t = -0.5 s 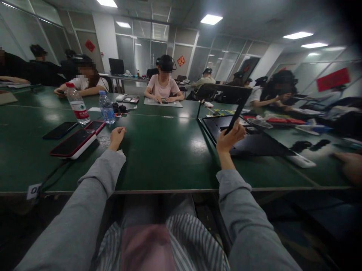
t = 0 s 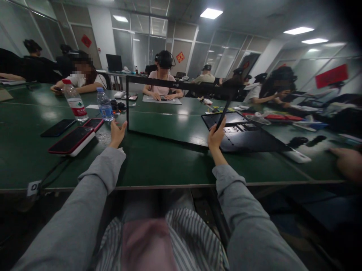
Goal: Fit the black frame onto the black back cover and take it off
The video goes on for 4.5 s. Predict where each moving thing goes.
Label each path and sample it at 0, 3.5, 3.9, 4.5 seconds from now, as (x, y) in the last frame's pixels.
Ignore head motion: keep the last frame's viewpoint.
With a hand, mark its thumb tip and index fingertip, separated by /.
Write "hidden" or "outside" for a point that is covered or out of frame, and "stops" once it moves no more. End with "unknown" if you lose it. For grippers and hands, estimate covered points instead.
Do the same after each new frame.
black rectangular monitor frame: (173, 113) (147, 76) (150, 78) (171, 106)
black monitor back cover: (240, 132) (237, 130) (212, 123) (173, 127)
left hand: (126, 122)/(118, 119) (130, 117)/(127, 125) (132, 118)/(127, 125) (140, 127)/(134, 126)
right hand: (210, 124)/(217, 116) (236, 137)/(252, 132) (219, 133)/(237, 131) (214, 126)/(214, 126)

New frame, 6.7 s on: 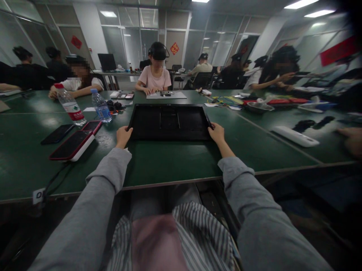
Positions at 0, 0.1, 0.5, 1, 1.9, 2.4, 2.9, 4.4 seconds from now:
right hand: (209, 128)/(208, 123) (209, 128)/(208, 123) (207, 127)/(207, 123) (198, 122)/(202, 113) (177, 129)/(177, 125) (186, 125)/(182, 121) (204, 122)/(201, 115) (201, 125)/(203, 120)

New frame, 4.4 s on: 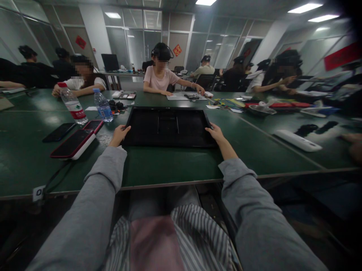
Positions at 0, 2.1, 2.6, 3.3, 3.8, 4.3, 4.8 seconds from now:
black rectangular monitor frame: (168, 126) hidden (170, 110) (163, 124) (164, 128) (164, 128) (163, 115)
black monitor back cover: (168, 126) (244, 123) stops
left hand: (130, 126)/(128, 127) (125, 120)/(127, 125) unknown

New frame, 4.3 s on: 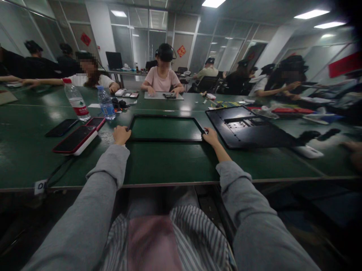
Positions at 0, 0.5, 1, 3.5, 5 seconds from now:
black rectangular monitor frame: (166, 128) (167, 115) (168, 107) (167, 124) (142, 64)
left hand: (130, 130)/(128, 129) (127, 122)/(125, 117) (128, 119)/(123, 114) (148, 133)/(143, 133) (130, 111)/(129, 121)
right hand: (204, 135)/(203, 128) (207, 127)/(211, 119) (207, 127)/(208, 123) (205, 129)/(204, 126) (248, 142)/(273, 141)

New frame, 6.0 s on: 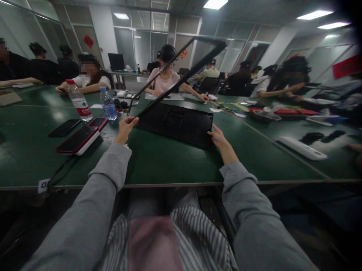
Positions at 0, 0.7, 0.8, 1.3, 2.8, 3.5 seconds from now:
black rectangular monitor frame: (173, 78) (172, 119) (172, 120) (172, 123) stops
left hand: (141, 115)/(135, 119) (147, 131)/(141, 129) (147, 133)/(141, 131) (147, 133)/(142, 130) (135, 127)/(135, 127) (134, 127)/(130, 129)

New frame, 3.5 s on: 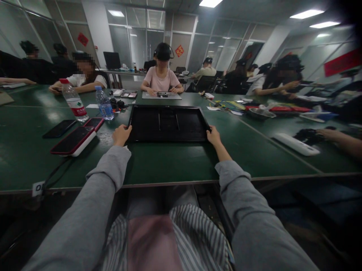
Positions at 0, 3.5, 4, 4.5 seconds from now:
black rectangular monitor frame: (169, 123) (190, 102) (170, 109) (164, 123)
black monitor back cover: (169, 124) (241, 124) stops
left hand: (131, 126)/(127, 128) (124, 123)/(122, 117) (128, 116)/(129, 121) (126, 127)/(126, 125)
right hand: (206, 130)/(207, 125) (217, 117)/(223, 108) (212, 122)/(220, 114) (200, 129)/(200, 124)

